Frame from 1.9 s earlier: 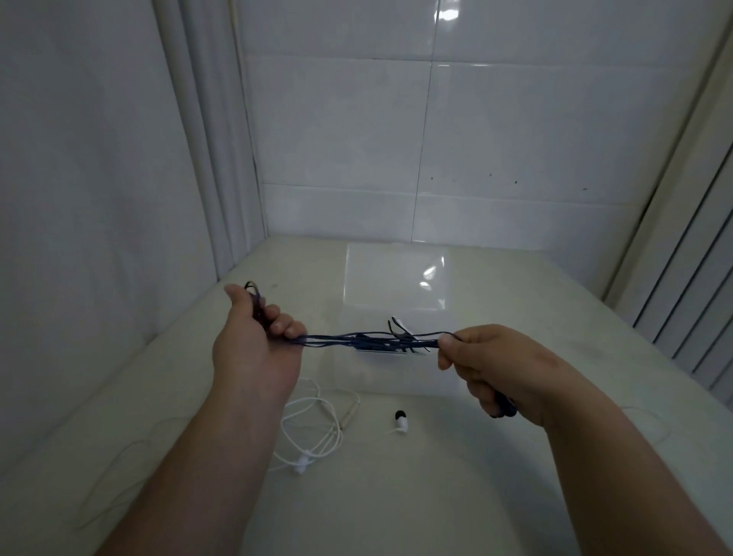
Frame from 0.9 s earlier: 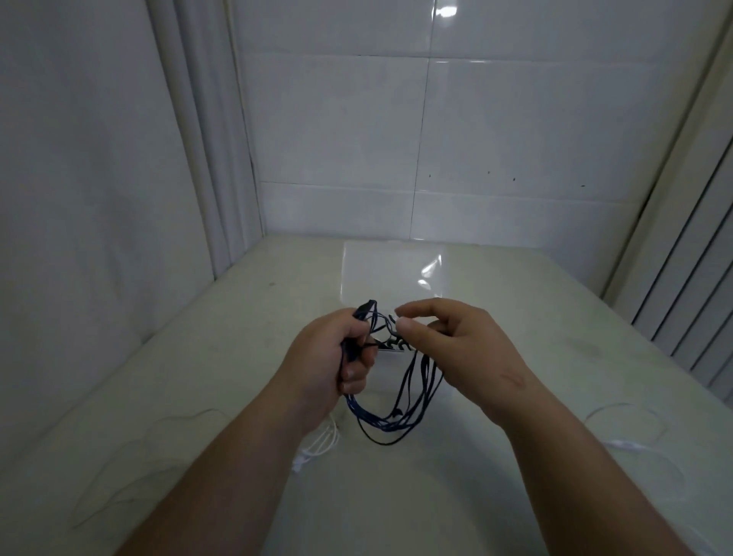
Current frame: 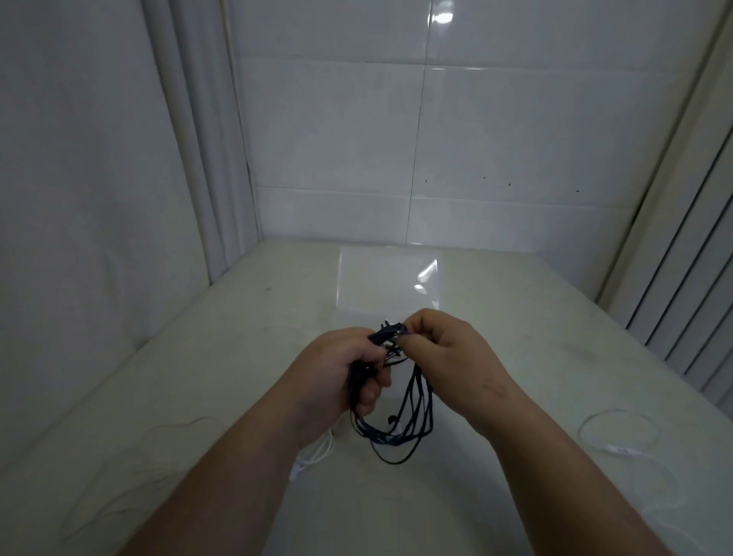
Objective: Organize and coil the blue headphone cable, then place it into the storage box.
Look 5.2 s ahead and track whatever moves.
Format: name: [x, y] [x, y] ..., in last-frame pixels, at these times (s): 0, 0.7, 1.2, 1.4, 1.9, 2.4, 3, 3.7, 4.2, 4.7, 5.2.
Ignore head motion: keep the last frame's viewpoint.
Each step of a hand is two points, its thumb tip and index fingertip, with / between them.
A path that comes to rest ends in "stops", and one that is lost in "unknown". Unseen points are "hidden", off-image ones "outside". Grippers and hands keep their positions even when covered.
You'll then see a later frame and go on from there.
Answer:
blue headphone cable: [394, 426] [399, 387] [418, 336] [413, 330] [396, 320] [385, 330] [394, 321] [394, 343] [389, 354] [384, 322] [362, 338]
left hand: [377, 357]/[383, 365] [392, 338]/[384, 352] [374, 332]/[383, 310] [367, 343]/[380, 316] [341, 323]/[357, 308] [326, 313]/[346, 299] [330, 321]/[352, 312] [434, 392]/[404, 312] [423, 397]/[419, 377] [368, 307]/[393, 335] [326, 294]/[369, 303]
right hand: [402, 334]/[399, 345] [422, 302]/[416, 330] [451, 283]/[452, 313] [451, 304]/[470, 323] [441, 311]/[420, 320] [429, 326]/[410, 337] [452, 316]/[431, 317] [418, 316]/[401, 319] [415, 318]/[398, 323] [415, 316]/[400, 312] [370, 344]/[361, 334]

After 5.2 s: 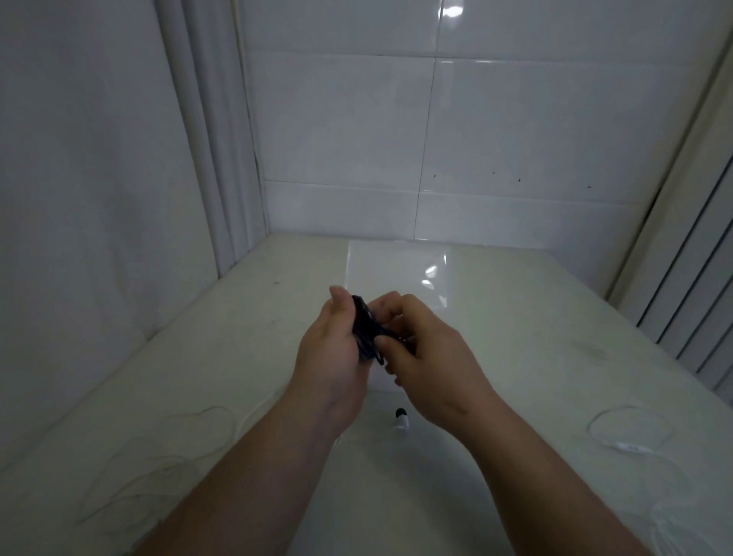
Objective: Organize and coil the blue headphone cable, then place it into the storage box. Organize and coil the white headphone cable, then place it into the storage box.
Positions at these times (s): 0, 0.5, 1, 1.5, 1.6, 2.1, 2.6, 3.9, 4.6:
blue headphone cable: [371, 330] [373, 327] [395, 319] [393, 298] [391, 305] [390, 328] [393, 337] [381, 338] [381, 338]
white headphone cable: [261, 408] [261, 408] [261, 408] [261, 408] [261, 408] [261, 408] [261, 408] [301, 424] [386, 356]
left hand: [335, 286]/[378, 295] [333, 289]/[386, 295] [371, 293]/[383, 309] [374, 284]/[380, 283] [374, 292]/[381, 291] [374, 316]/[376, 317] [386, 317]/[389, 312] [299, 392]/[290, 400] [391, 295]/[388, 313]
right hand: [379, 336]/[370, 325] [362, 339]/[364, 325] [412, 328]/[411, 319] [408, 301]/[407, 296] [406, 309]/[404, 301] [400, 336]/[394, 327] [407, 310]/[393, 314] [375, 382]/[367, 390] [415, 324]/[407, 331]

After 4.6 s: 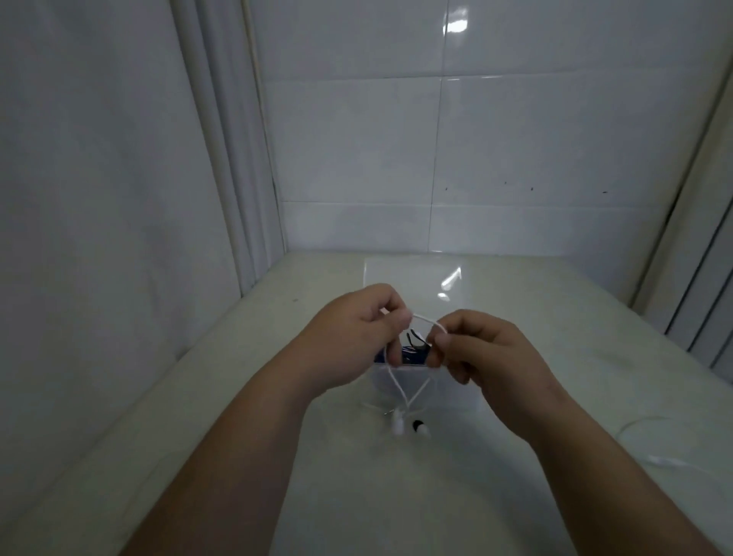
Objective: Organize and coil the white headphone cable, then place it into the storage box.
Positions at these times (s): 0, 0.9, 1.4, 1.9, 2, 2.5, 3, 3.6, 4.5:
white headphone cable: [407, 373] [409, 382] [423, 384] [434, 382] [425, 383] [412, 354] [391, 379] [373, 396] [389, 389]
left hand: [408, 312]/[406, 329] [373, 305]/[394, 317] [360, 298]/[378, 287] [417, 364]/[416, 373] [394, 327]/[395, 342] [325, 292]/[336, 305] [336, 294]/[345, 308] [353, 297]/[363, 313] [360, 299]/[367, 316]
right hand: [433, 339]/[425, 346] [416, 378]/[408, 372] [424, 347]/[408, 357] [449, 310]/[434, 314] [458, 306]/[445, 313] [553, 286]/[535, 309] [508, 295]/[517, 350] [384, 377]/[375, 367] [405, 367]/[408, 370]

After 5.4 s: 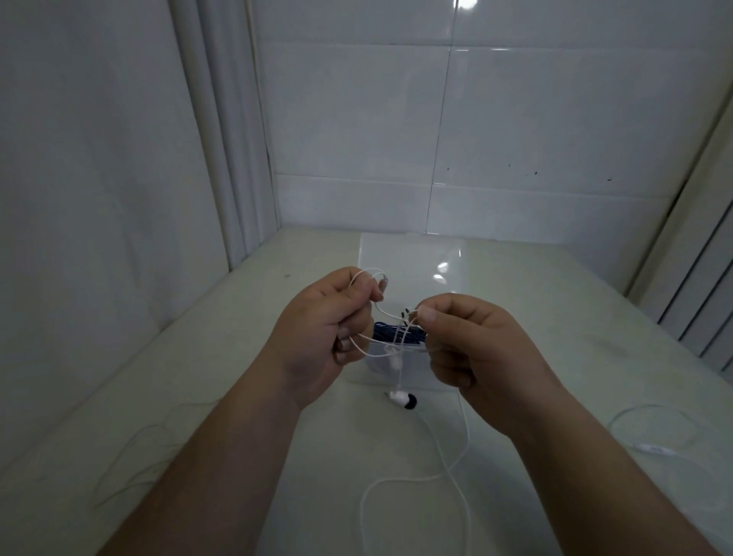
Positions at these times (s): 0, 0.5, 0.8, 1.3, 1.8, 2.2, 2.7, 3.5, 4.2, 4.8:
white headphone cable: [401, 350] [405, 343] [418, 324] [406, 393] [393, 374] [398, 344] [421, 360] [426, 310] [417, 346] [403, 316]
left hand: [368, 282]/[376, 300] [372, 284]/[382, 299] [345, 272]/[357, 290] [372, 284]/[386, 306] [375, 289]/[383, 296] [371, 287]/[374, 282] [386, 321]/[383, 268] [263, 261]/[275, 265] [394, 307]/[399, 317] [261, 270]/[270, 276]
right hand: [418, 318]/[417, 330] [427, 309]/[422, 311] [519, 279]/[530, 308] [414, 333]/[411, 305] [419, 308]/[414, 319] [397, 372]/[381, 363] [420, 344]/[418, 364] [460, 317]/[452, 339] [431, 322]/[427, 347] [459, 316]/[446, 337]

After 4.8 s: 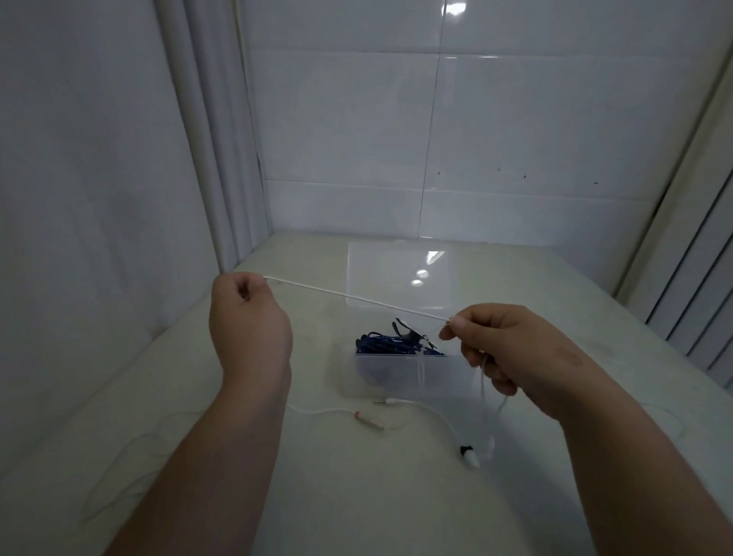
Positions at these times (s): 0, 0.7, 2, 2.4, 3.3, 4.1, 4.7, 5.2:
white headphone cable: [395, 321] [409, 345] [415, 340] [405, 330] [407, 329] [378, 300] [381, 312] [384, 313]
left hand: [254, 277]/[263, 283] [364, 278]/[366, 304] [374, 296]/[373, 304] [288, 269]/[297, 281] [419, 345]/[408, 358] [359, 294]/[363, 316] [376, 324]/[382, 319] [380, 321]/[378, 310]
right hand: [450, 319]/[438, 340] [440, 333]/[447, 351] [429, 326]/[428, 349] [441, 319]/[440, 344] [441, 310]/[437, 333] [442, 311]/[435, 331] [446, 307]/[436, 327] [420, 319]/[400, 338]

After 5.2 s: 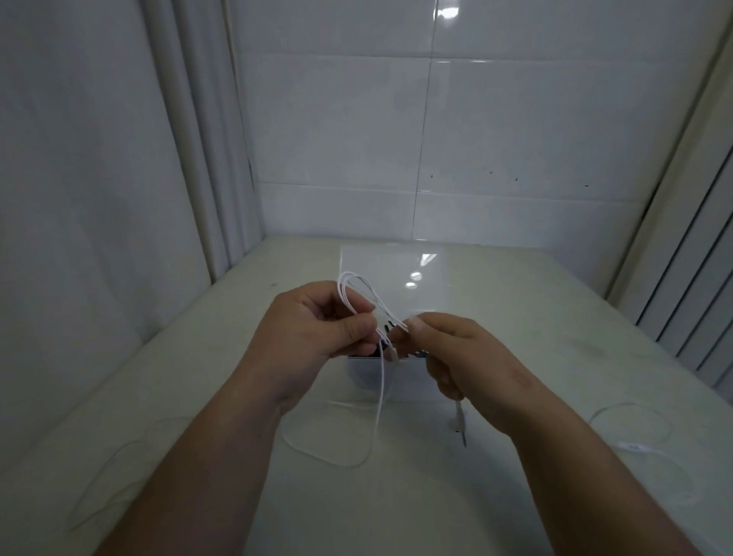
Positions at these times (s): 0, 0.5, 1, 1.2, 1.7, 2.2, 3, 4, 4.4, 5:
white headphone cable: [374, 315] [370, 328] [372, 325] [363, 318] [363, 327] [363, 312] [355, 311] [339, 306] [358, 357] [391, 371]
left hand: [371, 323]/[368, 313] [349, 282]/[358, 295] [332, 273]/[343, 289] [304, 271]/[325, 281] [301, 269]/[313, 294] [286, 255]/[293, 285] [252, 265]/[268, 287] [230, 248]/[287, 227] [295, 267]/[319, 300] [382, 309]/[369, 353]
right hand: [410, 321]/[391, 341] [377, 385]/[372, 374] [360, 389]/[366, 390] [387, 353]/[395, 378] [408, 347]/[417, 379] [413, 341]/[423, 373] [426, 326]/[424, 356] [409, 340]/[399, 363] [417, 318]/[392, 328] [401, 322]/[392, 322]

